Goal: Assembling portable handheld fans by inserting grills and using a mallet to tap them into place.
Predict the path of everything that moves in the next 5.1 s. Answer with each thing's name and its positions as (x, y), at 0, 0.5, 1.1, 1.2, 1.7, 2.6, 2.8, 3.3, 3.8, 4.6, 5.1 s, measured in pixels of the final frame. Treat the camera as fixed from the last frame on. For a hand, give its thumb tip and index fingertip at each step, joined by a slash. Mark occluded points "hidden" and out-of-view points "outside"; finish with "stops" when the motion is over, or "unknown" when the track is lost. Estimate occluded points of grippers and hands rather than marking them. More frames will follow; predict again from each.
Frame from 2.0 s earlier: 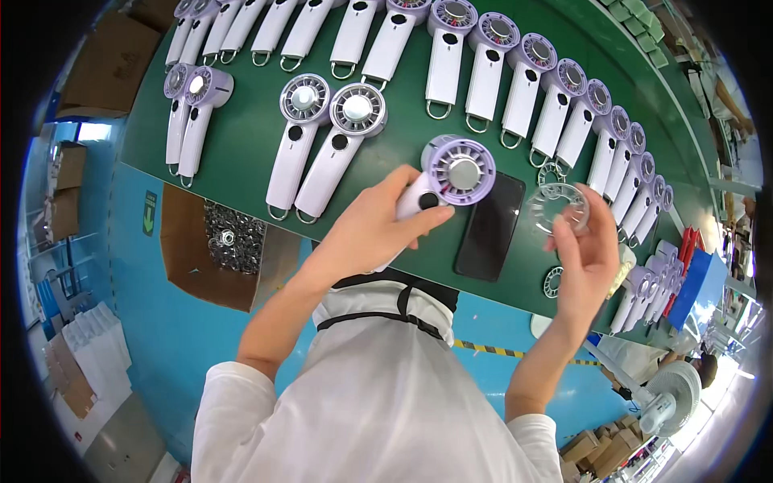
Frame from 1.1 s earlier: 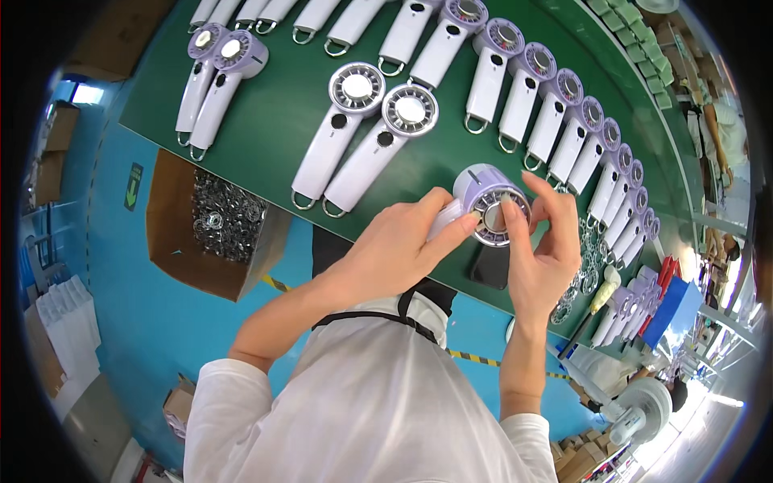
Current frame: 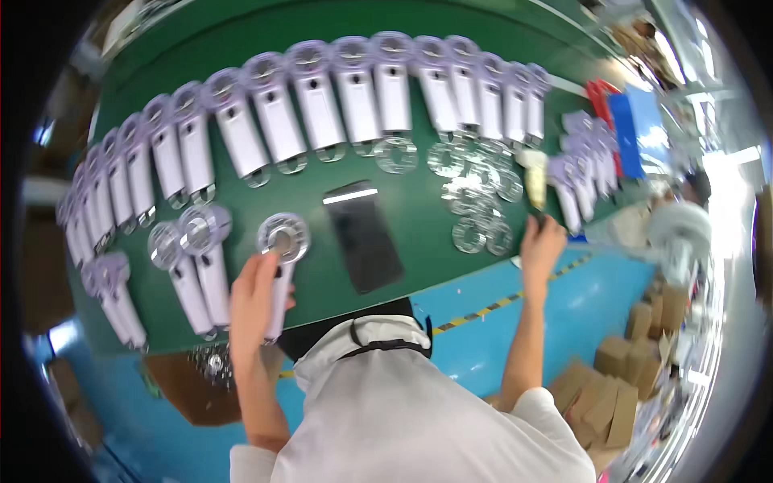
lavender handheld fan: (280, 266) (266, 271) (269, 270) (269, 272) (271, 271) (266, 276) (268, 283) (153, 312) (169, 273) stops
lavender handheld fan: (123, 297) (123, 297) (123, 297) (123, 297) (123, 297) (123, 297) (123, 297) (123, 297) (123, 297) (134, 281) (179, 275)
chrome ring grill: (284, 238) (263, 239) (268, 243) (267, 242) (267, 241) (265, 243) (266, 251) (134, 292) (156, 249) (149, 244) (149, 244)
chrome ring grill: hidden hidden hidden hidden hidden hidden hidden hidden hidden (506, 217) (439, 197)
tape-wrapped mallet with black handle: (536, 193) (446, 165) (361, 202) (380, 185) (387, 211) (365, 220) (356, 204) (564, 198) (566, 201) (543, 199) (543, 199)
left hand: (271, 251)/(285, 262) (290, 240)/(292, 257) (296, 240)/(297, 258) (296, 241)/(296, 259) (295, 241)/(296, 260) (292, 240)/(293, 257) (293, 242)/(294, 253) (157, 298)/(150, 293) (191, 256)/(178, 261) (134, 275)/(125, 286) (208, 287)/(188, 273)
right hand: (535, 219)/(545, 217) (465, 219)/(461, 196) (400, 229)/(383, 199) (411, 223)/(397, 192) (424, 242)/(413, 213) (408, 252)/(395, 221) (402, 238)/(395, 211) (552, 226)/(556, 223) (560, 226)/(567, 224) (501, 214)/(511, 202) (448, 198)/(453, 176)

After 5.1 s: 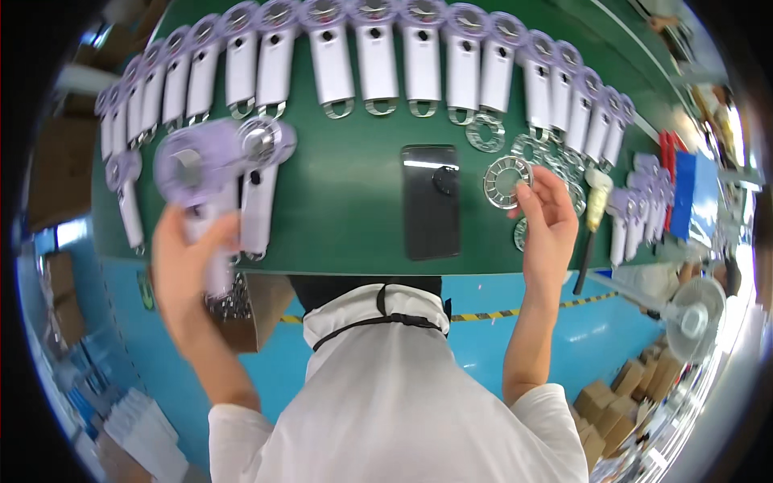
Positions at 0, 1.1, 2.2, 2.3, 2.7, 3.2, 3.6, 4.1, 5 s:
lavender handheld fan: (205, 199) (354, 239) (329, 228) (326, 225) (332, 225) (342, 220) (340, 224) (339, 218) (334, 226)
chrome ring grill: (507, 182) (401, 211) (329, 196) (335, 195) (367, 183) (378, 180) (373, 183) (372, 177) (354, 189)
tape-wrapped mallet with black handle: (594, 215) (594, 215) (585, 212) (594, 200) (443, 179) (416, 179) (435, 192) (476, 206) (418, 206)
left hand: (232, 220)/(211, 200) (374, 245)/(360, 239) (310, 207)/(320, 230) (320, 203)/(328, 227) (339, 197)/(342, 228) (346, 199)/(346, 227) (345, 200)/(344, 230) (343, 197)/(343, 227) (336, 203)/(340, 227)
right hand: (517, 186)/(525, 165) (381, 206)/(376, 167) (578, 249)/(585, 251) (585, 248)/(590, 248) (491, 237)/(488, 200) (476, 224)/(465, 187) (485, 238)/(478, 202) (496, 257)/(499, 223) (460, 257)/(459, 224)

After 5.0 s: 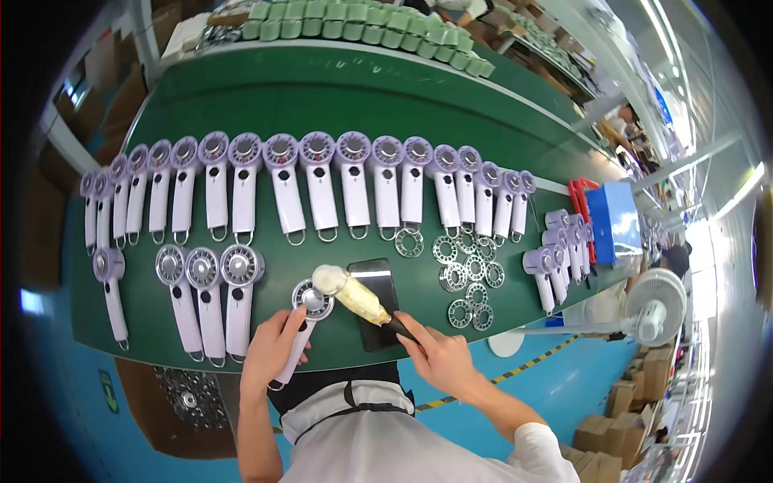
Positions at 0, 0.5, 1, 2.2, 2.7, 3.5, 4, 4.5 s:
lavender handheld fan: (301, 328) (304, 311) (305, 315) (149, 289) stops
chrome ring grill: (313, 298) (318, 277) (316, 278) (140, 253) (136, 260) stops
tape-wrapped mallet with black handle: (366, 305) (401, 317) (372, 321) (513, 281) (521, 279) stops
left hand: (301, 309)/(305, 329) (305, 297)/(307, 314) (303, 297)/(307, 320) (143, 278)/(129, 277) unknown
right hand: (406, 340)/(400, 314) (428, 353)/(425, 330) (413, 352)/(406, 330) (511, 310)/(519, 308) (665, 346)/(693, 301) unknown

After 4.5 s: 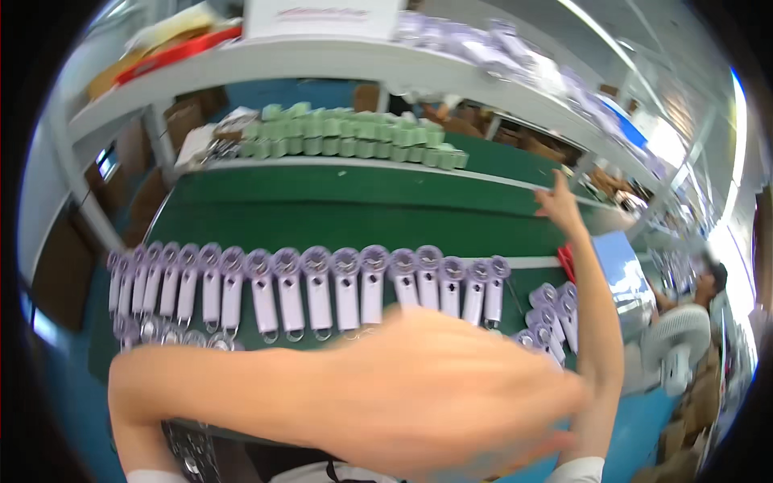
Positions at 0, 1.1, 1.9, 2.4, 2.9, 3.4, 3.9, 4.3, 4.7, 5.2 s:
lavender handheld fan: (130, 337) (130, 337) (130, 337) (130, 337) (143, 335) (131, 343) (261, 393) (273, 390) (282, 381) (284, 388)
left hand: (535, 459)/(562, 416) (573, 472)/(596, 426) outside/(383, 439) (210, 353)/(210, 330) (145, 340)/(134, 341) (141, 350)/(138, 342) (264, 401)/(265, 380) (276, 399)/(274, 383) (288, 393)/(289, 379) (290, 397)/(290, 383)
right hand: (538, 188)/(555, 166) (530, 169)/(545, 152) (551, 165)/(566, 152) (562, 164)/(569, 141) (534, 218)/(543, 197) (464, 324)/(469, 313) (402, 348)/(402, 334) (352, 372)/(353, 359) (320, 366)/(321, 347) (322, 373)/(324, 354)

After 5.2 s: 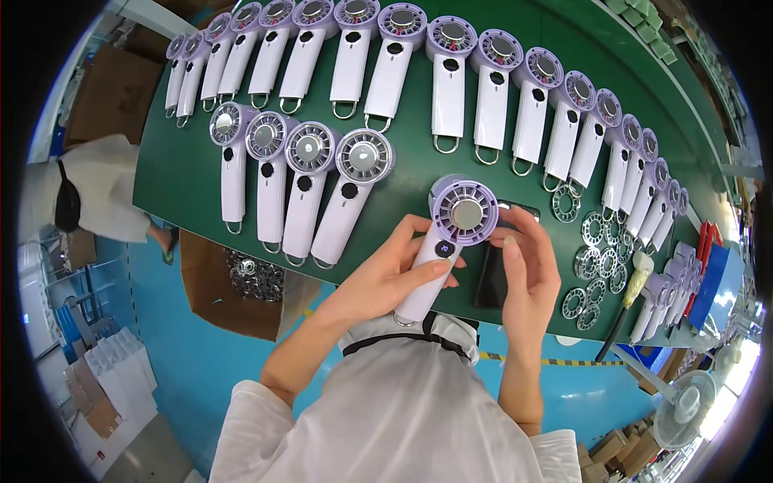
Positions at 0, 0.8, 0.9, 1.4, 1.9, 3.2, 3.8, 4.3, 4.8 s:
lavender handheld fan: (442, 248) (450, 251) (450, 250) (471, 267) (468, 272) (452, 283) stops
left hand: (447, 263)/(444, 234) (443, 266)/(440, 239) (447, 267)/(444, 241) (461, 282)/(457, 258) (475, 291)/(472, 263) (461, 300)/(463, 275) stops
right hand: (507, 244)/(515, 213) (576, 307)/(586, 298) (579, 304)/(588, 296) (505, 229)/(516, 198) (505, 237)/(504, 204) (502, 241)/(490, 216) (499, 239)/(484, 217) (502, 236)/(480, 218) (505, 233)/(478, 215)

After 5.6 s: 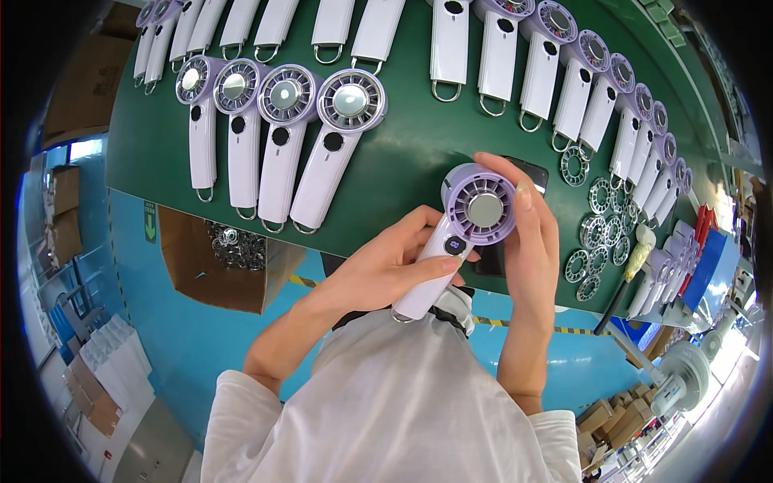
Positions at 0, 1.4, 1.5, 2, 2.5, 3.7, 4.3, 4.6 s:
lavender handheld fan: (453, 242) (443, 197) (435, 190) (448, 188) (455, 224) (169, 139) (147, 149) (147, 149)
left hand: (457, 258)/(456, 235) (447, 210)/(446, 195) (446, 205)/(439, 190) (464, 213)/(435, 182) (475, 251)/(450, 212) (183, 133)/(168, 129) (148, 49)/(150, 57) (141, 37)/(143, 43)
right hand: (528, 182)/(489, 161) (463, 177)/(476, 141) (459, 169)/(472, 134) (496, 171)/(516, 133) (521, 144)/(457, 135) (524, 183)/(499, 179) (593, 230)/(562, 241) (632, 264)/(617, 259)

